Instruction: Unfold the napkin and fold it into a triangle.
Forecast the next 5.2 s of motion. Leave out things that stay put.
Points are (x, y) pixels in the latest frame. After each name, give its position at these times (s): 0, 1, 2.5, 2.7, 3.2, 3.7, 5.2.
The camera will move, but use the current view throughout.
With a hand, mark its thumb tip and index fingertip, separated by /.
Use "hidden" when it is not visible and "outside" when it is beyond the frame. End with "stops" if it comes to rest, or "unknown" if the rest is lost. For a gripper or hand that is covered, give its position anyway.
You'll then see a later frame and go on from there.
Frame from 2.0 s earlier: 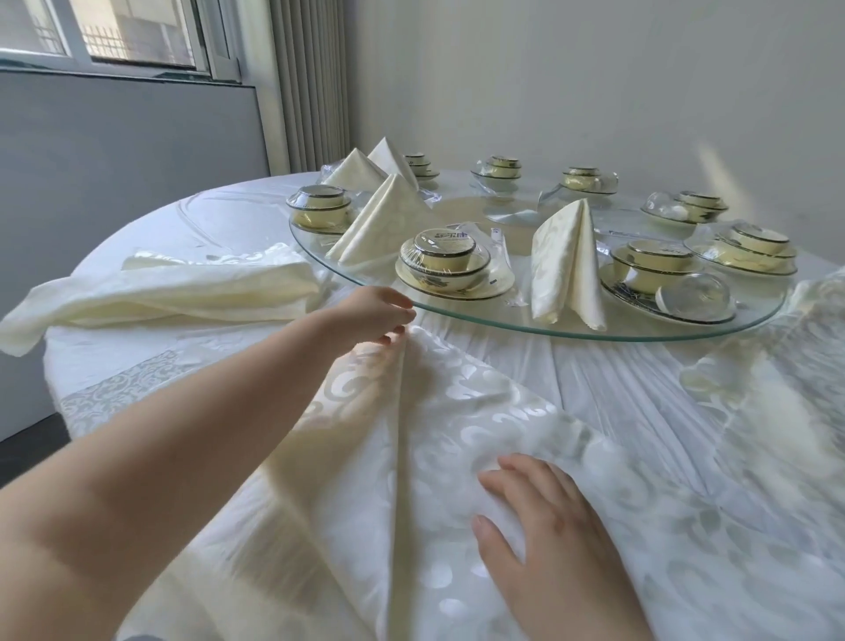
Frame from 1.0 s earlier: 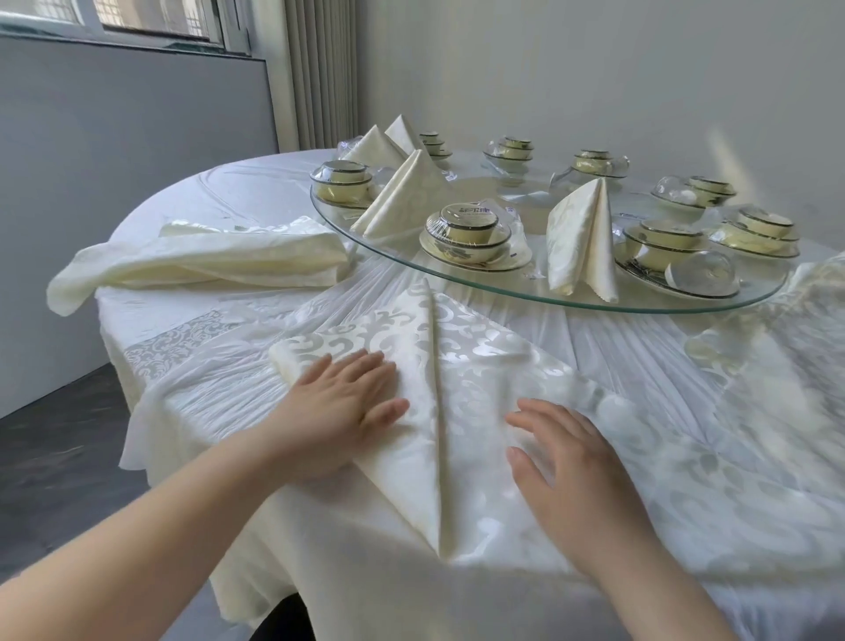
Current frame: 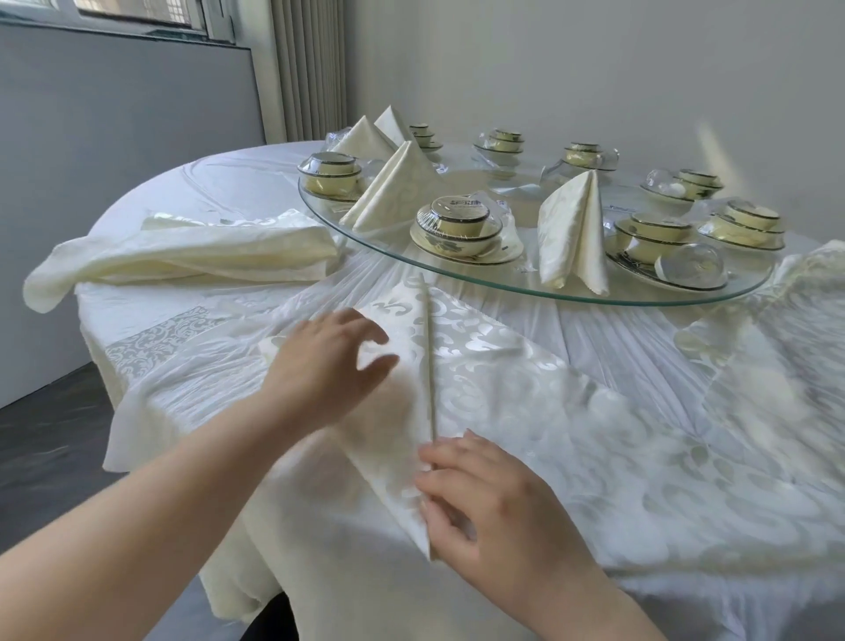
cream damask napkin: (469, 403) (501, 430) (430, 428) (426, 416) (431, 412) (424, 413) (420, 417)
left hand: (402, 346)/(395, 325) (487, 426)/(457, 444) (370, 446)/(419, 358) (373, 461)/(421, 353) (418, 450)/(412, 430) (415, 426)/(399, 439) (406, 507)/(423, 466)
right hand: (429, 489)/(416, 488) (514, 569)/(511, 518) (479, 319)/(484, 333) (474, 315)/(488, 320) (467, 303)/(471, 310) (406, 479)/(414, 398) (453, 511)/(429, 431)

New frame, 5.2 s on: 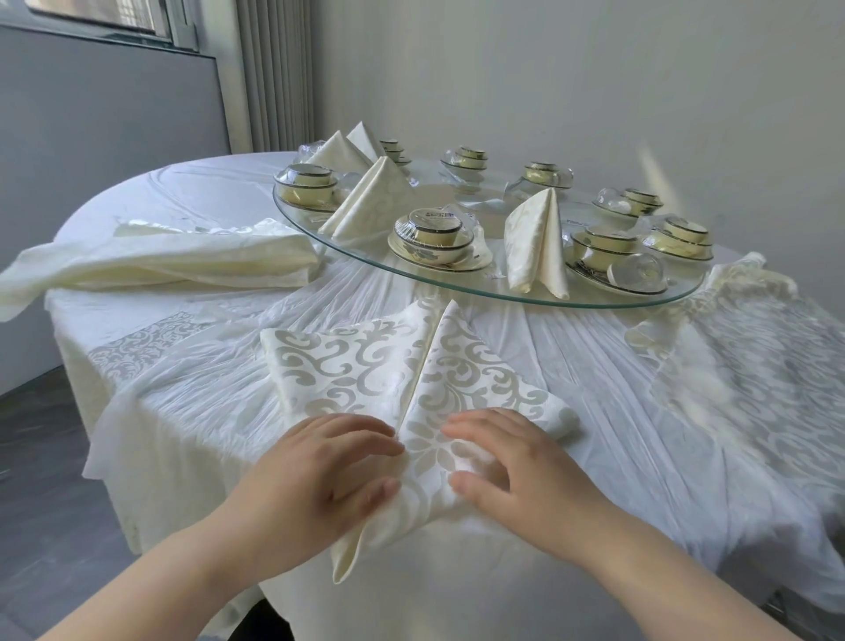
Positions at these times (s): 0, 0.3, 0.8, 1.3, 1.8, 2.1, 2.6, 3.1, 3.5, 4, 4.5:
cream damask napkin: (412, 403) (403, 414) (403, 409) (409, 408) (407, 408) (401, 402) (451, 340) (469, 450) (439, 431) (437, 425) (442, 429)
left hand: (406, 477)/(415, 448) (357, 613)/(393, 486) (327, 494)/(392, 467) (366, 521)/(403, 500) (372, 518)/(404, 480) (318, 444)/(358, 414) (412, 270)/(333, 298) (436, 309)/(435, 315) (411, 337)/(415, 342) (428, 332)/(427, 293) (431, 339)/(424, 307)
right hand: (446, 482)/(417, 419) (433, 526)/(427, 465) (399, 511)/(400, 474) (430, 504)/(396, 419) (453, 454)/(452, 412) (396, 510)/(382, 463) (557, 243)/(542, 285) (533, 282)/(531, 299) (482, 327)/(488, 334) (466, 317)/(460, 293) (495, 356)/(501, 324)

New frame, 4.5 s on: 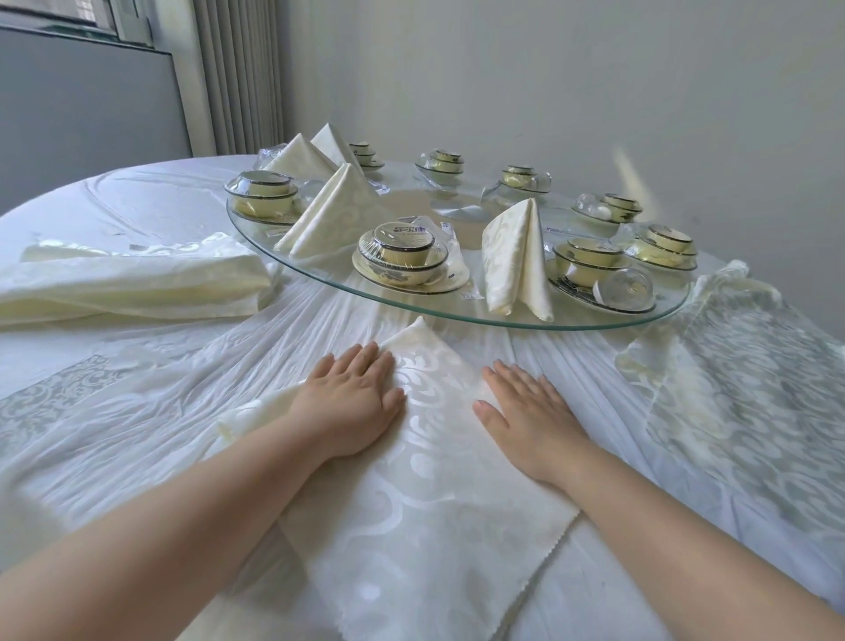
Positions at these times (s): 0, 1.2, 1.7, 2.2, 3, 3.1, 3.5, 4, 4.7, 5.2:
cream damask napkin: (416, 482) (415, 473) (417, 535) (414, 542) (442, 553) (443, 545) (445, 535) (419, 553) (421, 542) (417, 322)
left hand: (401, 377)/(393, 337) (279, 411)/(272, 405) (239, 457)/(261, 434) (217, 458)/(249, 458) (479, 609)/(440, 430) (460, 589)/(440, 429) (460, 588)/(445, 429) (399, 535)/(388, 388) (313, 463)/(311, 446) (282, 253)/(250, 255)
right hand: (475, 394)/(481, 354) (536, 415)/(538, 418) (588, 484)/(565, 482) (577, 520)/(572, 520) (429, 457)/(417, 409) (436, 465)/(427, 412) (572, 466)/(570, 416) (458, 464)/(447, 409) (499, 487)/(489, 444) (558, 286)/(563, 295)

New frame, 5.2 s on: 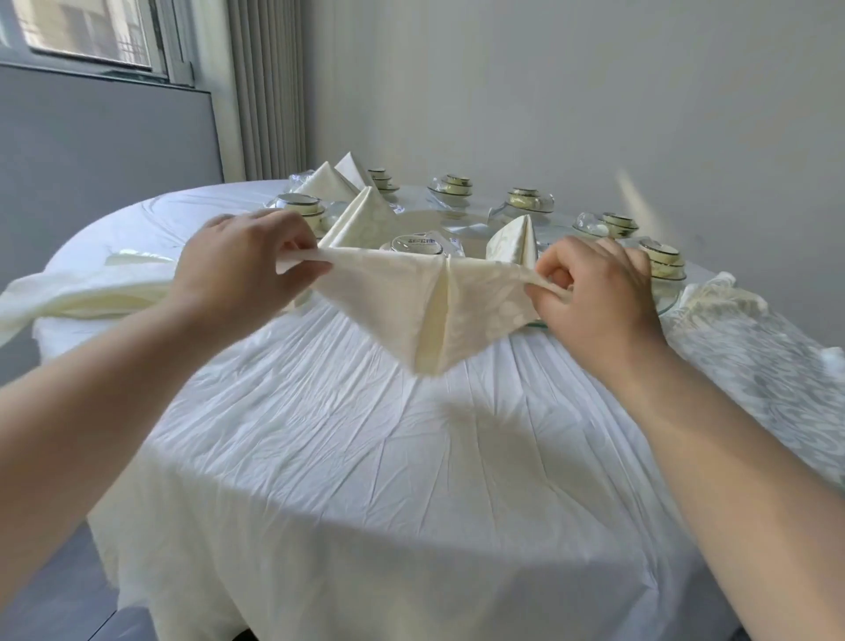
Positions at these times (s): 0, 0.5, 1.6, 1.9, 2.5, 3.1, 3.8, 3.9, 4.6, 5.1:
cream damask napkin: (425, 301) (393, 436) (388, 428) (500, 474) (458, 439) (489, 477) (457, 477) (457, 468) (442, 431) (509, 388)
left hand: (327, 250)/(304, 252) (260, 482)/(293, 439) (355, 374)/(351, 349) (545, 393)/(533, 397) (573, 534)/(559, 540) (497, 460)/(495, 388) (479, 402)/(474, 366) (466, 391)/(464, 359) (417, 339)/(423, 323) (442, 334)/(463, 313)
right hand: (532, 276)/(535, 281) (470, 504)/(469, 485) (409, 414)/(396, 390) (522, 448)/(512, 437) (571, 411)/(573, 418) (557, 503)/(515, 461) (513, 463)/(471, 389) (511, 463)/(474, 391) (463, 527)/(452, 484) (521, 360)/(514, 361)

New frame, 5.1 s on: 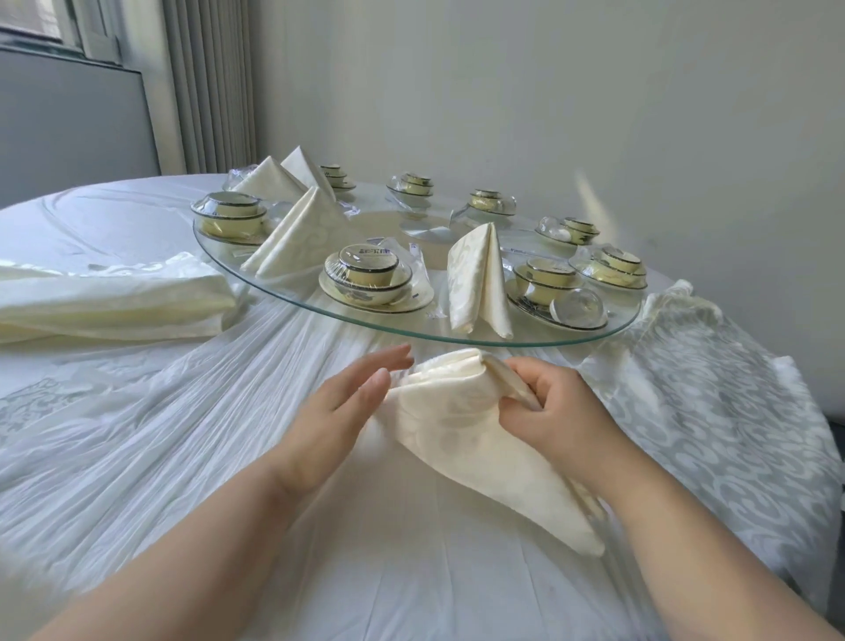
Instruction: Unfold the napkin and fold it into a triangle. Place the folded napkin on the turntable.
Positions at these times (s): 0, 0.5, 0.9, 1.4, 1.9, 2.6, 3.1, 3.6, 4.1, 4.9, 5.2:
cream damask napkin: (475, 436) (473, 423) (470, 384) (480, 375) (481, 379) (509, 357) (542, 341) (512, 286) (470, 280) (460, 269) (465, 277)
left hand: (393, 381)/(420, 348) (442, 417)/(410, 412) (439, 426)/(404, 378) (375, 341)/(370, 306) (350, 325)/(344, 298) (387, 337)/(393, 301) (345, 325)/(335, 292) (393, 352)/(420, 319) (377, 356)/(406, 312) stops
right hand: (488, 402)/(480, 403) (446, 417)/(459, 388) (482, 353)/(496, 360) (494, 360)/(503, 361) (495, 362)/(503, 363) (527, 348)/(532, 359) (566, 326)/(574, 344) (536, 263)/(538, 267) (479, 261)/(499, 259) (468, 293)/(487, 297) (463, 255)/(496, 253)

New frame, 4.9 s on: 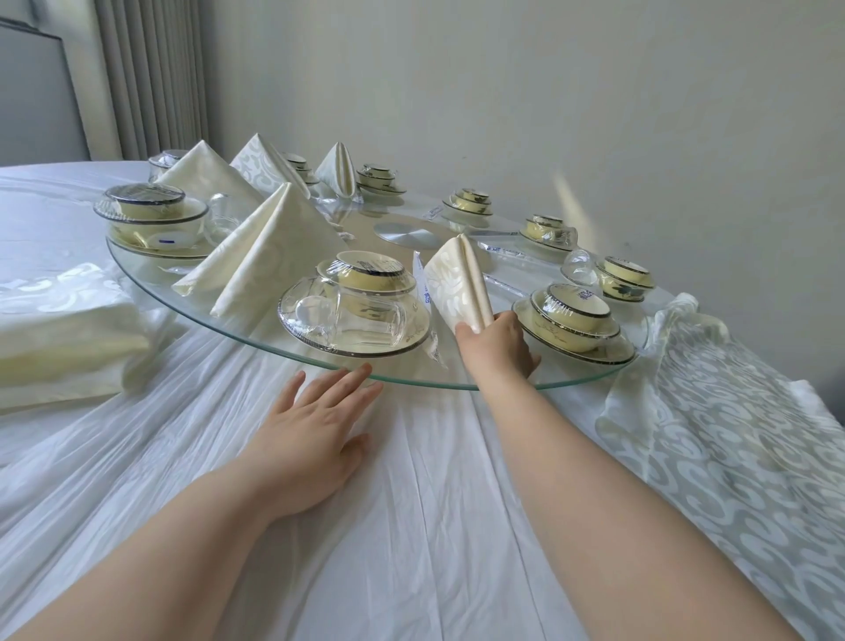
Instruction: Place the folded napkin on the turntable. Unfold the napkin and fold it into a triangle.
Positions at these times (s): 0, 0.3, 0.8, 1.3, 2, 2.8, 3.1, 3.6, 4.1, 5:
cream damask napkin: (458, 291) (465, 302) (475, 303) (473, 307) (483, 310) stops
cream damask napkin: (746, 430) (746, 430) (746, 430) (746, 430) outside hidden hidden hidden hidden hidden
left hand: (366, 431)/(393, 357) (362, 435)/(393, 356) (356, 436)/(393, 356) (392, 464)/(393, 357) (412, 444)/(402, 376) outside/(583, 517) outside/(729, 583) outside unknown
right hand: (467, 320)/(489, 323) (461, 273)/(500, 269) (490, 234)/(506, 243) (492, 237)/(529, 237) (698, 515)/(703, 532) (784, 506)/outside (681, 583)/(684, 622) outside outside outside

